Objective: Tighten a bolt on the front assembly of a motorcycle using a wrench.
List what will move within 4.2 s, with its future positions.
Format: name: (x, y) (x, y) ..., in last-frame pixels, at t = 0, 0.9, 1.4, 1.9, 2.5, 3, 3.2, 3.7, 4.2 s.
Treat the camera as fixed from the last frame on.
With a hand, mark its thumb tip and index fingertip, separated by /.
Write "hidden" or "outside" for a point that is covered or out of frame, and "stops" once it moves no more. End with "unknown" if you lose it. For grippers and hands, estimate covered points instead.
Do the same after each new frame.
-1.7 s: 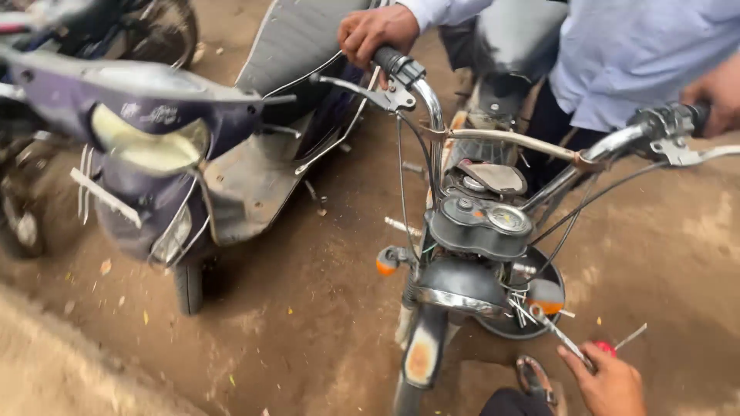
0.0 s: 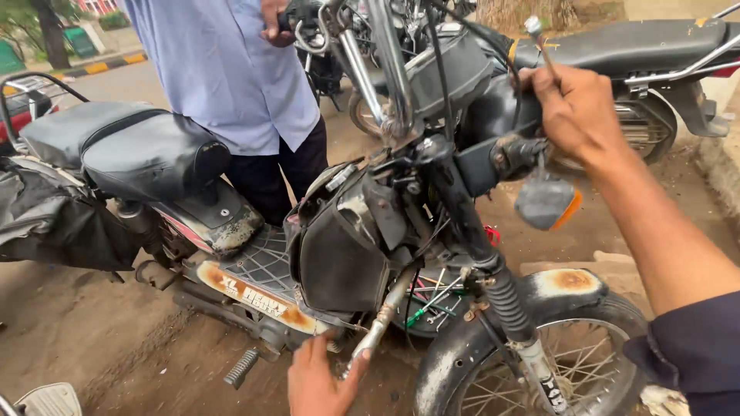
silver combination wrench: (543, 52) (534, 264) (500, 227) (523, 242) (519, 215) (484, 226) (489, 219) (454, 227) (403, 240)
right hand: (533, 68)/(522, 74) (549, 288)/(559, 283) (526, 255)/(521, 240) (536, 270)/(525, 257) (505, 201)/(490, 203) (477, 217)/(460, 216) (481, 216)/(465, 208) (444, 220)/(440, 212) (379, 245)/(384, 238)

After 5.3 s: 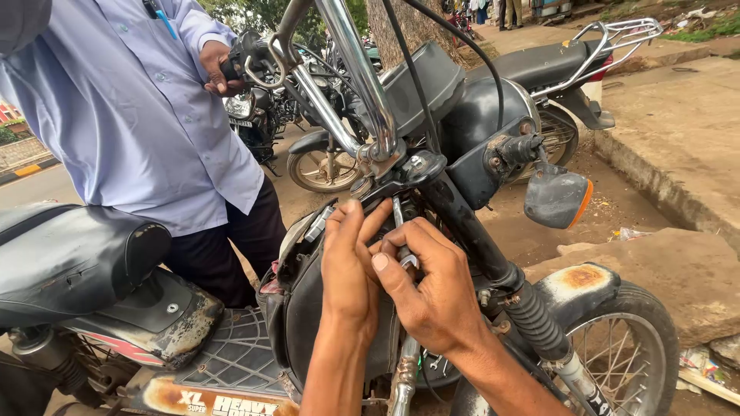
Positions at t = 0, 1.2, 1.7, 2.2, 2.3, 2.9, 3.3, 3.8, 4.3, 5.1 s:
silver combination wrench: (401, 231) (365, 237) (367, 229) (379, 226) (422, 215) (450, 192) (446, 201) (451, 189) (451, 186) (440, 219)
left hand: (348, 204)/(360, 199) (279, 249)/(330, 205) (280, 256)/(333, 200) (288, 259)/(342, 200) (289, 263)/(345, 201) (294, 266)/(352, 204) (301, 267)/(356, 202) stops
right hand: (376, 259)/(384, 255) (358, 267)/(366, 252) (363, 268)/(370, 253) (371, 262)/(379, 250) (418, 230)/(425, 219) (458, 201)/(463, 193) (439, 215)/(449, 207) (460, 200)/(470, 196) (465, 192)/(474, 189) (440, 226)/(452, 219)

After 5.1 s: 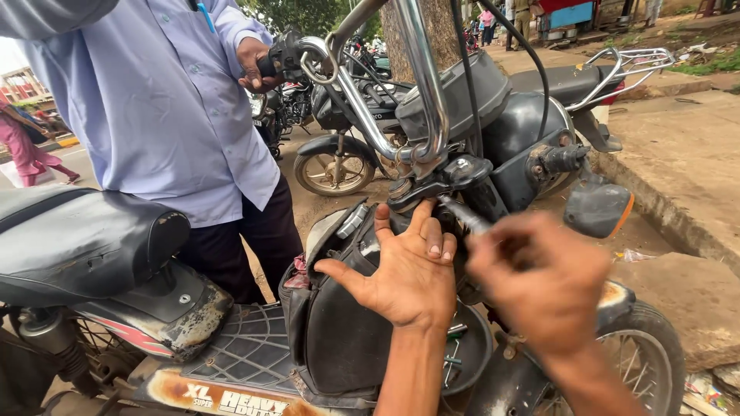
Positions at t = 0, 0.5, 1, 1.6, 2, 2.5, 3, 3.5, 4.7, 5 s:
silver combination wrench: (476, 224) (491, 208) (496, 193) (488, 198) (488, 194) (490, 191) (492, 190) (490, 189) (451, 236) (497, 196)
right hand: (476, 233)/(490, 225) (495, 212)/(509, 208) (500, 209)/(508, 205) (487, 209)/(505, 210) (493, 201)/(510, 205) (494, 196)/(509, 196) (502, 193)/(514, 196) (501, 193)/(503, 188) (456, 253)/(456, 248) (504, 215)/(499, 213)

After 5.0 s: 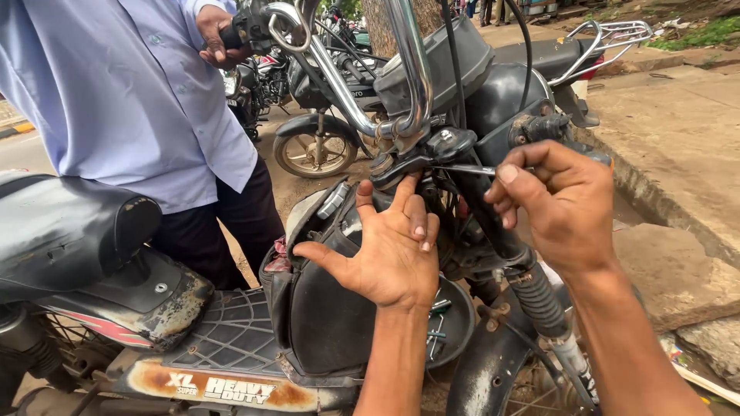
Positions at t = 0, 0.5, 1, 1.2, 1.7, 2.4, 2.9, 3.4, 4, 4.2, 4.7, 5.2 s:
silver combination wrench: (481, 170) (475, 168) (481, 170) (418, 217) (419, 222) (456, 201) (417, 211) (480, 178) (477, 179) (463, 188) (474, 174) (426, 201)
left hand: (295, 256)/(369, 180) (291, 256)/(364, 178) (298, 259)/(371, 182) (296, 257)/(365, 182) (302, 261)/(373, 186) (300, 257)/(372, 182) (305, 259)/(370, 180) (321, 269)/(378, 183) (321, 273)/(370, 174) (328, 277)/(370, 175) (314, 284)/(358, 175) (306, 281)/(352, 177)
right hand: (489, 189)/(484, 189) (485, 191)/(480, 186) (497, 172)/(489, 179) (422, 248)/(425, 239) (420, 261)/(419, 250) (473, 220)/(468, 214) (407, 266)/(413, 253) (497, 204)/(494, 177) (499, 221)/(508, 207) (481, 240)/(494, 222) (497, 215)/(511, 204) (432, 259)/(444, 244)

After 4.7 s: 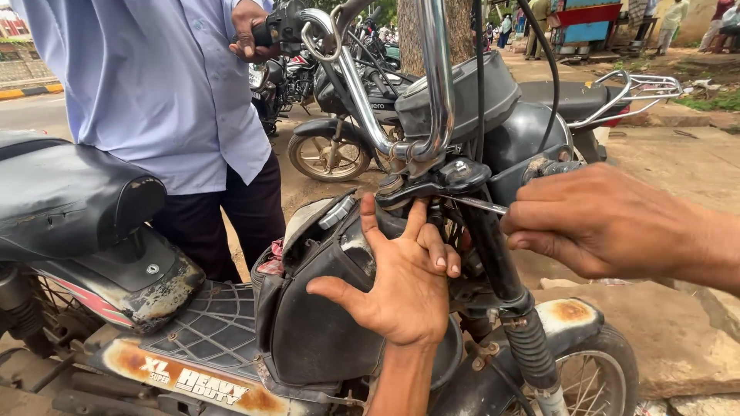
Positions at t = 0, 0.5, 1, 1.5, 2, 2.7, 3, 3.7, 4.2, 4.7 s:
silver combination wrench: (486, 206) (432, 227) (406, 224) (412, 231) (460, 209) (444, 220) (412, 230) (435, 226) (397, 227) (418, 238)
left hand: (304, 293)/(367, 188) (296, 288)/(361, 189) (287, 286)/(359, 182) (281, 291)/(350, 183) (275, 293)/(352, 180) (280, 294)/(349, 185) (269, 290)/(345, 185) (265, 297)/(344, 184) (268, 288)/(343, 184) (274, 297)/(338, 192)
right hand: (503, 252)/(519, 243) (429, 287)/(444, 274) (382, 297)/(395, 286) (409, 297)/(411, 277) (461, 249)/(480, 246) (434, 278)/(458, 268) (394, 285)/(417, 277) (427, 281)/(456, 270) (358, 297)/(384, 288) (399, 283)/(424, 282)

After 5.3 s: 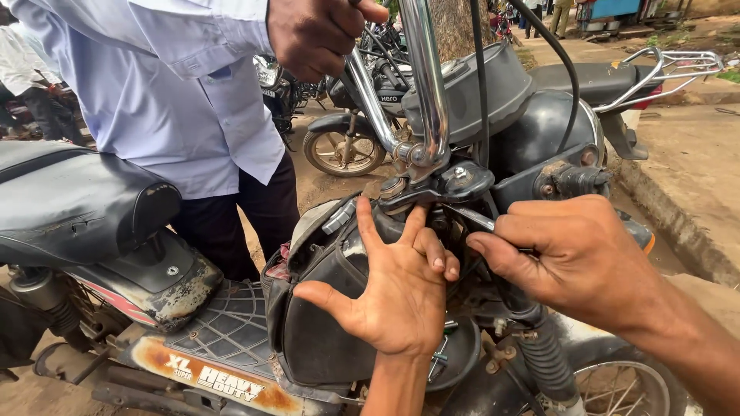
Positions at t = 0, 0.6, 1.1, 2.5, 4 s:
silver combination wrench: (483, 222) (475, 222) (431, 238) (392, 239) (455, 238)
left hand: (294, 300)/(363, 192) (294, 298)/(366, 190) (295, 293)/(369, 191) (292, 294)/(350, 197) (335, 289)/(390, 191)
right hand: (476, 251)/(506, 258) (460, 255)/(488, 263) (381, 295)/(410, 298) (358, 301)/(381, 292) (426, 290)/(452, 292)

